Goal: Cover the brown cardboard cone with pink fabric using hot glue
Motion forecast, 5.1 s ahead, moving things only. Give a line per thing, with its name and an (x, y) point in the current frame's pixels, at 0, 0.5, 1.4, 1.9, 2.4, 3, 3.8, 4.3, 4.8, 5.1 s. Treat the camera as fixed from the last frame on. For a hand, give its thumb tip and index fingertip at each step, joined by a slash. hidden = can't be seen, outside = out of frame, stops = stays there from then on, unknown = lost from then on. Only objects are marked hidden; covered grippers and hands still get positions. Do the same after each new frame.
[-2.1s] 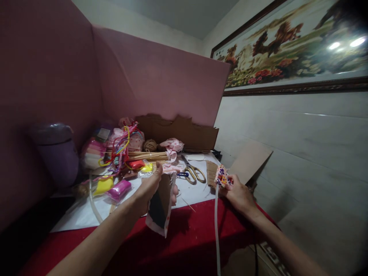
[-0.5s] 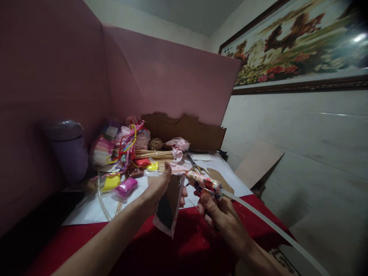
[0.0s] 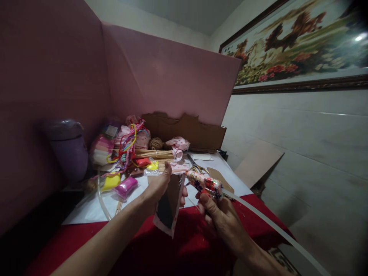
cardboard piece covered in pink fabric: (169, 204) (169, 205) (169, 204) (169, 205) (167, 207) (166, 206) (166, 206) (156, 193) (150, 185) (147, 181)
floral hot glue gun: (206, 185) (206, 185) (207, 184) (208, 184) (224, 169) (235, 172) (222, 181) (223, 182) stops
left hand: (166, 162)/(185, 194) (167, 162)/(187, 192) (169, 162)/(188, 192) (170, 162)/(191, 189) (168, 162)/(188, 176) (167, 163)/(186, 174) (169, 163)/(186, 175) (160, 155)/(173, 169) unknown
right hand: (201, 193)/(201, 215) (201, 193)/(203, 216) (203, 192)/(201, 214) (204, 193)/(203, 216) (222, 178)/(215, 188) (229, 173)/(230, 173) (223, 184)/(223, 179) (206, 176)/(200, 177) (190, 178)/(185, 178) (197, 193)/(195, 195)

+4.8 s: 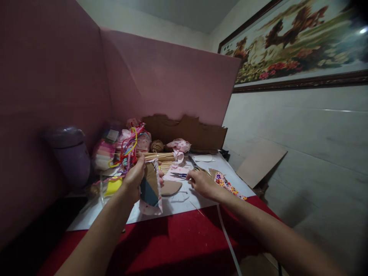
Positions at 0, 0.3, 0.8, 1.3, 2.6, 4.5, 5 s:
cardboard piece covered in pink fabric: (152, 190) (149, 186) (152, 187) (158, 193) (161, 198) (160, 202) (159, 202)
thin wooden toothpick: (197, 209) (197, 209) (195, 205) (194, 172) (180, 171) (179, 174) (178, 174)
right hand: (192, 181)/(187, 181) (199, 196)/(197, 199) (197, 201)/(199, 206) (198, 175)/(195, 174) (186, 172)/(181, 176) (187, 178)/(180, 178) (186, 179)/(179, 179)

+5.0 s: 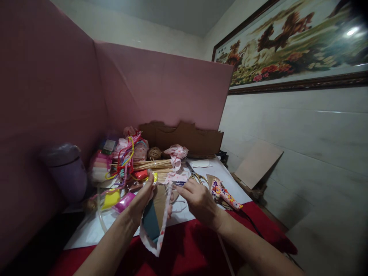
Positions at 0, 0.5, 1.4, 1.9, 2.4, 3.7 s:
right hand: (182, 191)/(175, 191) (179, 185)/(180, 190) (183, 191)/(177, 194) (188, 190)/(180, 192) stops

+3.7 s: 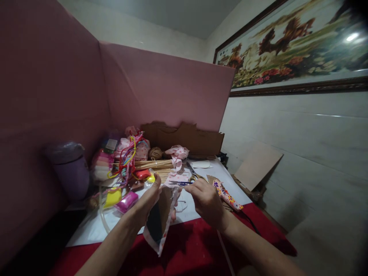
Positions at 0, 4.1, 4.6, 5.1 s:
thin wooden toothpick: (181, 187) (176, 196) (173, 204) (170, 203)
right hand: (193, 190)/(184, 192) (184, 208)/(177, 204) (180, 215)/(176, 214) (182, 215)/(174, 209)

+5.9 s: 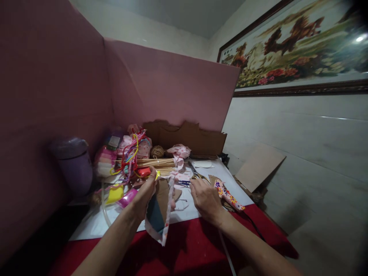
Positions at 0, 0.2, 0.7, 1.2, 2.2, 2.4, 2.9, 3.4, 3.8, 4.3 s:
cardboard piece covered in pink fabric: (159, 209) (159, 208) (159, 207) (158, 207) (159, 207) (159, 207) (158, 208) (163, 211) (165, 210) (170, 215)
thin wooden toothpick: hidden hidden hidden hidden (230, 158) (240, 146) hidden hidden hidden hidden
right hand: (191, 184)/(192, 187) (196, 181)/(196, 190) (202, 180)/(205, 192) (200, 191)/(199, 196) (234, 161)/(232, 158) (243, 149)/(242, 148) (206, 164)/(203, 166) (201, 154)/(201, 167) (186, 183)/(177, 189) (173, 202)/(172, 198)

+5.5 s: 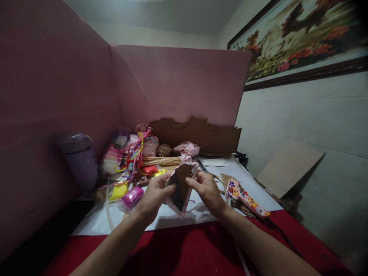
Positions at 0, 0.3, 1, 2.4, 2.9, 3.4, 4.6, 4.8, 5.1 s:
cardboard piece covered in pink fabric: (181, 188) (178, 183) (191, 191) (192, 176) (173, 188) (171, 189) (171, 185) stops
floral hot glue gun: (244, 197) (244, 197) (244, 197) (244, 197) (244, 197) (244, 197) (245, 183) (241, 186) (245, 182)
left hand: (182, 185)/(183, 177) (178, 181)/(178, 177) (174, 187)/(184, 188) (158, 173)/(174, 169) (160, 166)/(181, 166) (174, 180)/(172, 166) (176, 180)/(171, 162) stops
right hand: (185, 178)/(183, 176) (186, 175)/(186, 178) (190, 174)/(193, 173) (188, 186)/(184, 184) (178, 195)/(181, 196) (180, 182)/(182, 191) (247, 191)/(248, 175) (244, 191)/(245, 178) (245, 187)/(247, 178)

